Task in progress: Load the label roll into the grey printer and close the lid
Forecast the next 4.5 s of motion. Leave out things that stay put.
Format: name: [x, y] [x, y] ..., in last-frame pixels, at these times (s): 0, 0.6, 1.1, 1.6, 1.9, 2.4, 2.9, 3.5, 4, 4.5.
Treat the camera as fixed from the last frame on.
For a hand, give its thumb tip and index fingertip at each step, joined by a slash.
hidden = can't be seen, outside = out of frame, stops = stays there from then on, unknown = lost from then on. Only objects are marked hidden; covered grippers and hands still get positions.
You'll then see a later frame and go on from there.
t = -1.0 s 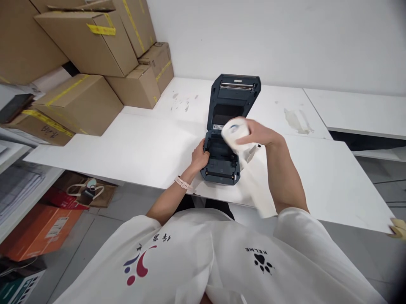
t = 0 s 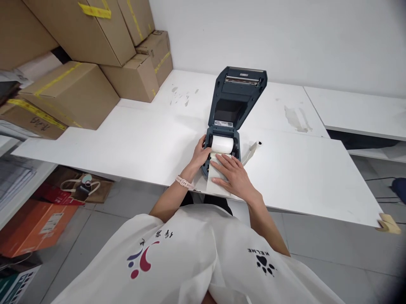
grey label printer with hinged lid: [225, 129] [225, 129] [225, 128] [225, 149] [224, 149] [225, 149] [224, 149] [229, 144] [227, 129] [226, 129]
left hand: [210, 147]/[210, 132] [216, 155]/[205, 143] [217, 159]/[203, 144] unknown
right hand: [212, 178]/[209, 161] [211, 185]/[209, 164] [283, 59]/[257, 60] [239, 161]/[232, 151] [239, 164]/[227, 154] [239, 164]/[230, 157] [225, 164]/[222, 159] [252, 165]/[254, 146] [248, 99]/[267, 69] [218, 153]/[212, 136]

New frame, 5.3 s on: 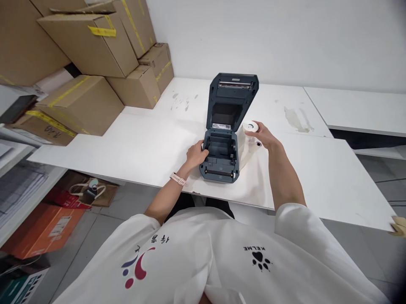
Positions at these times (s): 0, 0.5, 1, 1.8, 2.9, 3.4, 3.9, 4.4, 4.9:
grey label printer with hinged lid: [223, 133] [223, 133] [223, 133] [223, 133] [223, 133] [223, 132] [221, 151] stops
small white label roll with black core: [257, 145] [252, 138] [216, 151] [218, 151] [219, 152] [219, 154] hidden hidden hidden
left hand: [205, 151]/[206, 142] [205, 151]/[206, 142] [206, 152]/[207, 142] [214, 149]/[209, 138] [217, 155]/[207, 140] [213, 172]/[204, 155] unknown
right hand: [246, 133]/[252, 123] [247, 146]/[239, 137] [219, 157]/[214, 152] [221, 177]/[215, 174] [240, 184]/[233, 175] unknown

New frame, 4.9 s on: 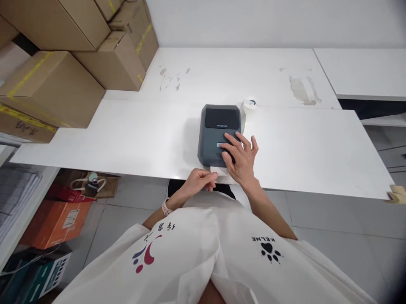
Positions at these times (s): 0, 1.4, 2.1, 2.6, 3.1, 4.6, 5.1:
grey label printer with hinged lid: [220, 135] [219, 114] stops
large white label roll: [250, 107] [250, 107] [250, 107] [250, 110] [252, 95] [218, 133] [218, 133]
small white label roll with black core: hidden [216, 139] [260, 120] [252, 124] stops
left hand: [218, 173]/[214, 187] [203, 138]/[203, 122] [203, 138]/[202, 121] [203, 138]/[201, 121] [202, 138]/[201, 122] [214, 151]/[199, 136] [195, 147]/[191, 140]
right hand: [225, 152]/[219, 147] [220, 142]/[207, 136] [257, 128]/[253, 123] [246, 116]/[249, 102] [235, 109]/[236, 99] [237, 143]/[230, 132] [280, 73]/[246, 70]

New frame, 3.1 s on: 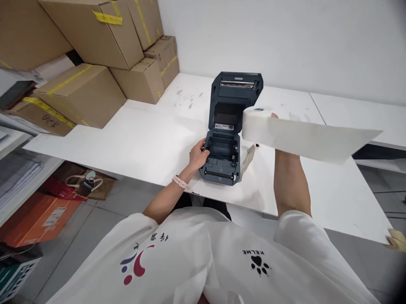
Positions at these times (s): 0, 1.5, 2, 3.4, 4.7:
grey label printer with hinged lid: [225, 133] [225, 133] [227, 132] [225, 153] [223, 156]
large white label roll: [257, 123] [223, 150] stops
left hand: [208, 153]/[208, 138] [218, 166]/[205, 150] [200, 160]/[197, 153] [216, 186]/[213, 200] [206, 179]/[201, 162]
right hand: [241, 132]/[243, 123] [241, 161]/[235, 151] [282, 110]/[254, 103] [239, 170]/[234, 161] [239, 183]/[248, 169]

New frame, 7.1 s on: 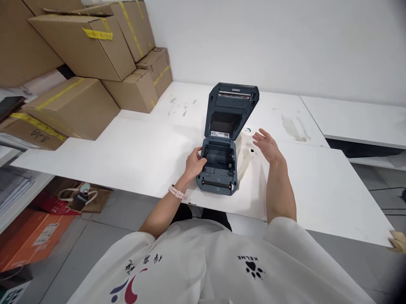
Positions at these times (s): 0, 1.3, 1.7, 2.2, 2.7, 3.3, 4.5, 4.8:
grey label printer with hinged lid: [221, 140] [221, 140] [221, 140] [222, 140] [219, 161] [220, 161] [222, 143] [220, 140]
small white label roll with black core: [251, 152] [217, 163] stops
left hand: [203, 160]/[203, 149] [210, 158]/[204, 149] [211, 164]/[201, 152] [211, 180]/[199, 161] [213, 174]/[204, 159] [208, 193]/[205, 206] [210, 157]/[204, 141] [212, 161]/[205, 140]
right hand: [252, 145]/[256, 132] [203, 202]/[206, 175] [210, 207]/[209, 181] [272, 96]/[251, 89] [231, 178]/[221, 172] [232, 177]/[222, 173] [258, 125]/[265, 100] [246, 116]/[248, 99]

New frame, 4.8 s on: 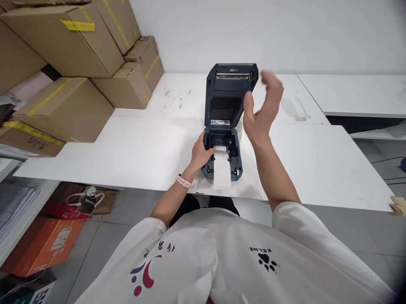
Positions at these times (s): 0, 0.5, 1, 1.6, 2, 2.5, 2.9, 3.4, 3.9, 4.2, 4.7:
large white label roll: [246, 119] [246, 119] [246, 119] [258, 114] [225, 138] [217, 143] [220, 145] stops
small white label roll with black core: [220, 149] [221, 152] [258, 137] [253, 138] stops
left hand: [215, 149]/[206, 129] [208, 150]/[200, 128] [207, 150]/[200, 129] [207, 151]/[199, 130] [208, 151]/[200, 130] [208, 150]/[200, 130] [207, 150]/[201, 130] [208, 148]/[205, 138] [209, 147]/[206, 138] [210, 148]/[206, 139] [192, 163]/[197, 158]
right hand: [246, 96]/[247, 78] [218, 155]/[210, 152] [256, 141]/[255, 130] [255, 109]/[252, 108] [229, 147]/[220, 131] [215, 150]/[210, 137] [214, 181]/[209, 163] [211, 181]/[207, 162] [208, 183]/[206, 162] [209, 184]/[206, 163] [273, 68]/[247, 68]

